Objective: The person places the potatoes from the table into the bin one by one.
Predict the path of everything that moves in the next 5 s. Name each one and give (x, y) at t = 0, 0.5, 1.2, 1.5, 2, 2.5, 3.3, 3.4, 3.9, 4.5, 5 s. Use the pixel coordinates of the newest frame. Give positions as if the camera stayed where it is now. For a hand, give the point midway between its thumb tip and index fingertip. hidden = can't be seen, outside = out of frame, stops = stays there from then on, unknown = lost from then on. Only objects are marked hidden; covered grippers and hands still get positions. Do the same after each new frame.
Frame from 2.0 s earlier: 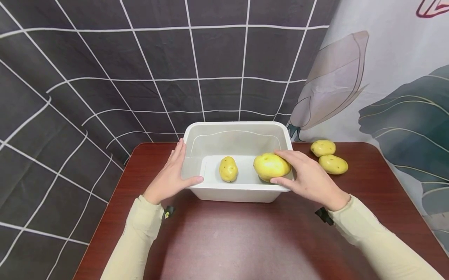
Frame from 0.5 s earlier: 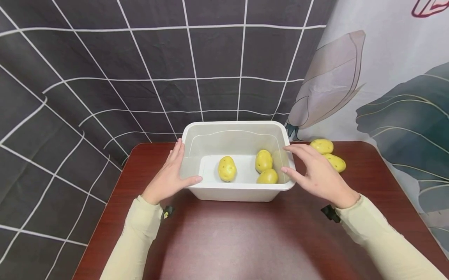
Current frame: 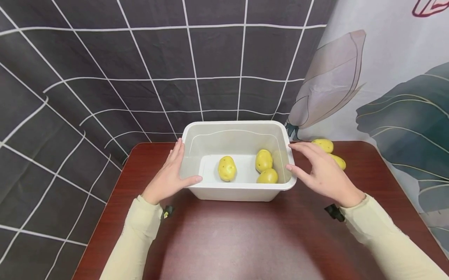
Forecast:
right hand: (293, 157) (297, 157) (310, 157) (315, 157) (323, 156) (328, 156) (333, 160) (333, 160) (334, 161) stops

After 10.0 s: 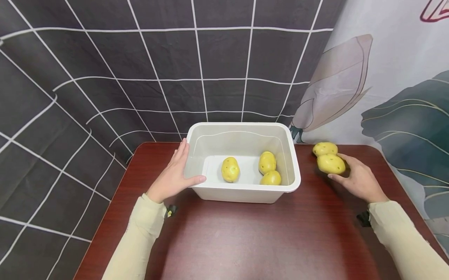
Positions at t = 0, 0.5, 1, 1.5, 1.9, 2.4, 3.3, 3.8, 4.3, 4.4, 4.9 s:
yellow potato: (331, 164) (331, 162) (331, 161) (330, 160) (328, 160) (326, 158) (321, 156) (317, 155) (312, 155) (310, 156) (306, 157)
right hand: (338, 166) (338, 164) (338, 163) (337, 162) (336, 162) (334, 161) (329, 158) (324, 158) (318, 159) (317, 159) (312, 160)

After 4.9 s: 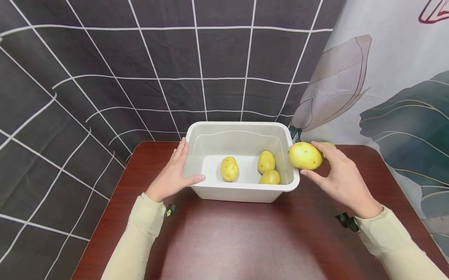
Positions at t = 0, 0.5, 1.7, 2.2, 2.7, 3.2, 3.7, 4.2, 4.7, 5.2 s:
yellow potato: (305, 156) (298, 157) (281, 159) (274, 161) (265, 162) (259, 164) (257, 163) (247, 175) stops
right hand: (311, 159) (304, 160) (288, 162) (279, 162) (271, 165) (264, 166) (262, 165) (263, 165) (274, 161) (281, 160)

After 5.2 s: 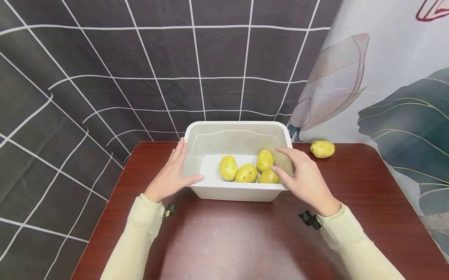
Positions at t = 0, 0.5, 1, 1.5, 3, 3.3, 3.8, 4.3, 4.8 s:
right hand: (280, 159) (286, 157) (297, 155) (306, 154) (327, 152) stops

